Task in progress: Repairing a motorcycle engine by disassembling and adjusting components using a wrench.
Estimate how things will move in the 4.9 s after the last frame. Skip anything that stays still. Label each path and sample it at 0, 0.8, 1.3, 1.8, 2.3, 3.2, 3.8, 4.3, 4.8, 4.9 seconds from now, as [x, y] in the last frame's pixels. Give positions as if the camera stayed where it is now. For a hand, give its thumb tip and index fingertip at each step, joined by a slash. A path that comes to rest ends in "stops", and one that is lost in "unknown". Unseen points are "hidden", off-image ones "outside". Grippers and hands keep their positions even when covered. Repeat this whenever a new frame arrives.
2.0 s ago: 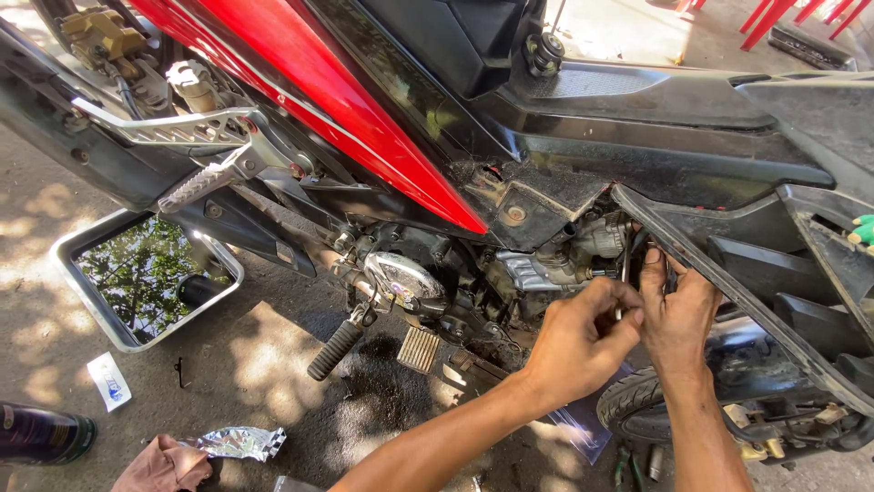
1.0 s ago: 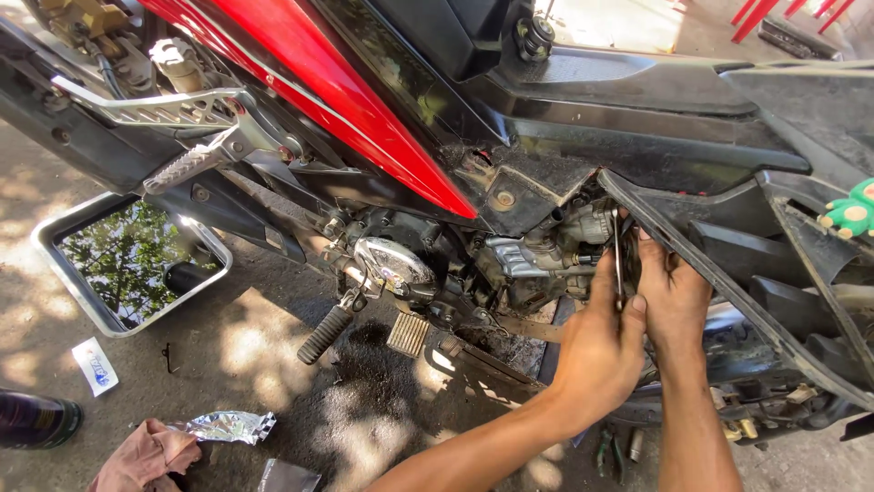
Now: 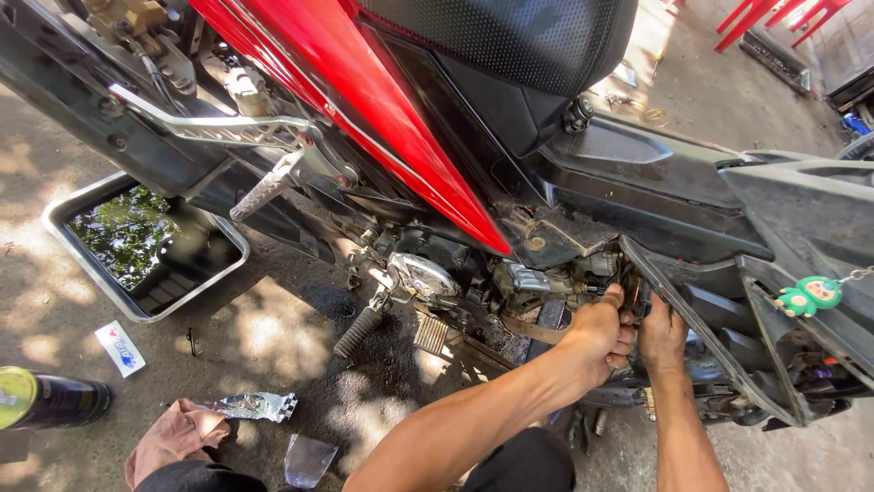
small metal wrench: [619, 276] [615, 284] [639, 324] [657, 316] [646, 318] [650, 316] [643, 330] [641, 327] [640, 326] [641, 319]
left hand: [611, 284]/[627, 316] [620, 303]/[619, 314] [631, 341]/[633, 318] [654, 345]/[653, 317] [644, 354]/[643, 321] [641, 344]/[649, 340] [643, 362]/[648, 352] [642, 361]/[649, 353] [643, 358]/[645, 348] [640, 344]/[647, 337]
right hand: [659, 276]/[659, 263] [657, 319]/[645, 296] [662, 329]/[662, 325] [654, 305]/[652, 293] [646, 299]/[641, 276] [646, 300]/[644, 283] [629, 309]/[646, 278] [648, 302]/[646, 280] [644, 304]/[642, 281] [651, 302]/[649, 277]

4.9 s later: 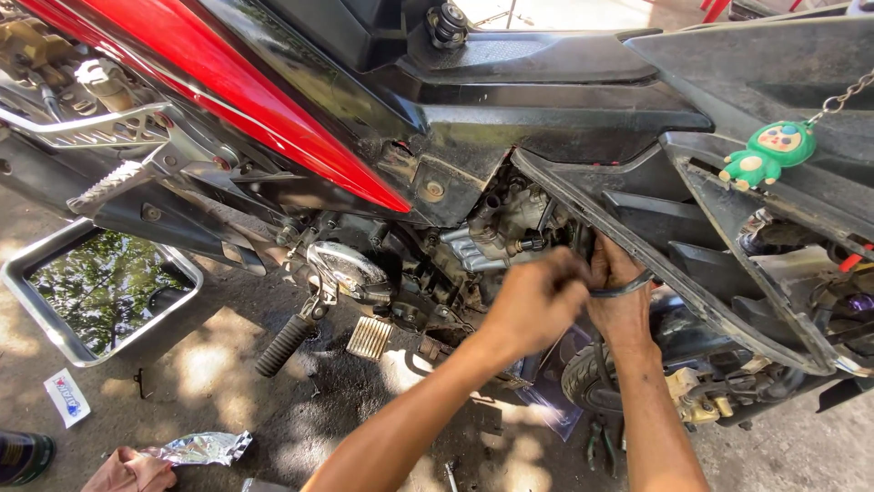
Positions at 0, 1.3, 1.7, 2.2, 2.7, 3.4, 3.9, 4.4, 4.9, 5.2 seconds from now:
small metal wrench: [572, 254] [576, 265] [574, 254] [576, 242] [577, 242] [572, 266] [573, 263] [568, 237] [572, 263] [569, 262]
left hand: [576, 286]/[588, 278] [586, 308]/[594, 296] [577, 296]/[587, 287] [583, 285]/[589, 271] [582, 283]/[592, 270] [579, 298]/[588, 280] [578, 305]/[578, 288] [560, 273]/[566, 255] [582, 303]/[582, 283] [578, 292]/[578, 276]
right hand: [596, 238]/[587, 208] [590, 247]/[582, 217] [595, 251]/[588, 228] [595, 251]/[592, 234] [598, 247]/[591, 224] [584, 256]/[580, 220] [591, 245]/[583, 219] [596, 235]/[586, 210] [588, 242]/[579, 225] [590, 234]/[577, 206]

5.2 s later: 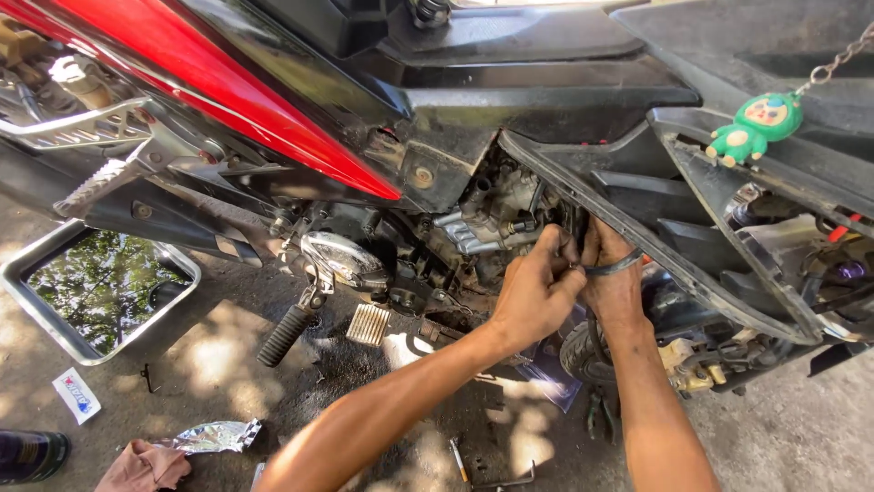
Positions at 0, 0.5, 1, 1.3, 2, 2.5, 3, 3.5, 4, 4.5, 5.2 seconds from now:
small metal wrench: [564, 246] [575, 248] [561, 262] [585, 267] [590, 271] [578, 257] [592, 257] [575, 253] [431, 349] [433, 304] [596, 287]
left hand: [573, 275]/[573, 260] [567, 282]/[584, 242] [543, 290]/[548, 272] [581, 268]/[583, 285] [584, 261]/[582, 262] [598, 266]/[593, 259] [597, 267]/[595, 261] [590, 262]/[584, 251] [421, 304]/[442, 323] [455, 312]/[454, 305] [577, 335]/[581, 333]
right hand: [585, 217]/[572, 189] [607, 242]/[606, 252] [624, 284]/[619, 274] [606, 280]/[600, 294] [604, 283]/[599, 280] [604, 284]/[597, 277] [611, 279]/[610, 265] [622, 294]/[634, 287] [534, 242]/[562, 207] [554, 385]/[558, 360] [611, 286]/[607, 261]

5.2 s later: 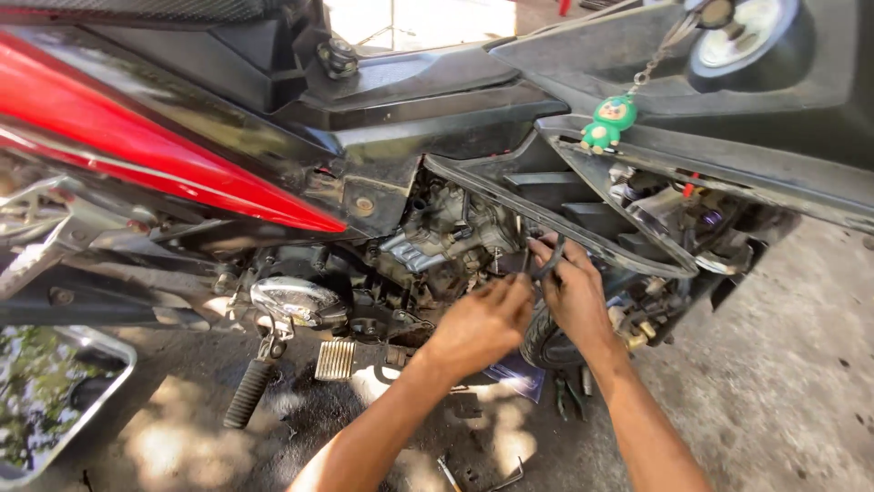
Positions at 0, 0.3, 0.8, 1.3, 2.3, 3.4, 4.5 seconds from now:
small metal wrench: [524, 265] [516, 249] [488, 242] [431, 352] [385, 378] [389, 348] [487, 261]
left hand: [518, 310]/[522, 308] [516, 311]/[518, 302] [487, 254]/[497, 245] [411, 345]/[419, 333] [369, 399]/[377, 388] [364, 377]/[374, 357] [485, 291]/[491, 273]
right hand: [538, 263]/[530, 242] [527, 260]/[526, 242] [528, 256]/[525, 241] [517, 242]/[522, 240] [517, 249]/[521, 237] [511, 239]/[521, 243] [511, 225]/[519, 224]

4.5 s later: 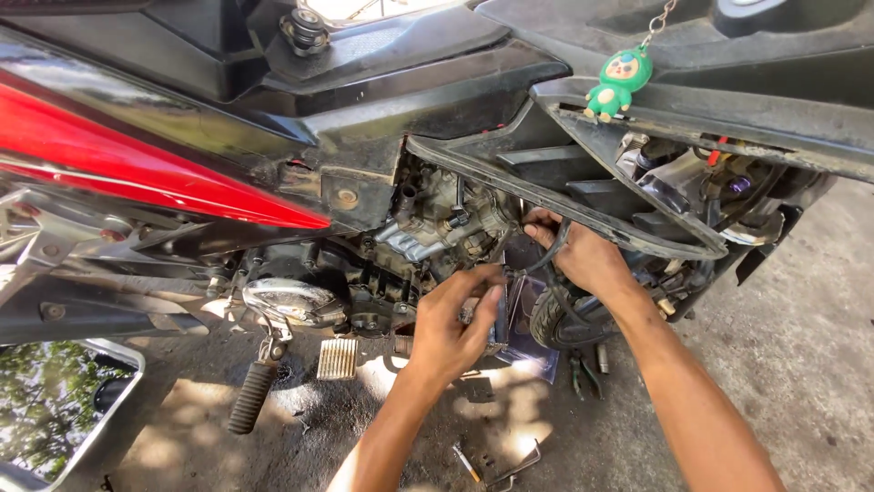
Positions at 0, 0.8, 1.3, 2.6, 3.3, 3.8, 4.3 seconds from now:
small metal wrench: [497, 256] [529, 252] [529, 256] [522, 249] [518, 223] [520, 222] [521, 209]
left hand: [497, 289]/[502, 269] [532, 311]/[540, 292] [540, 309]/[539, 300] [542, 311]/[531, 269] [515, 270]/[518, 270] [520, 254]/[512, 241] [537, 276]/[524, 267]
right hand: [521, 211]/[530, 208] [541, 242]/[539, 227] [541, 242]/[537, 223] [536, 255]/[543, 225] [532, 247]/[546, 218] [529, 253]/[551, 216] [537, 249]/[552, 222]

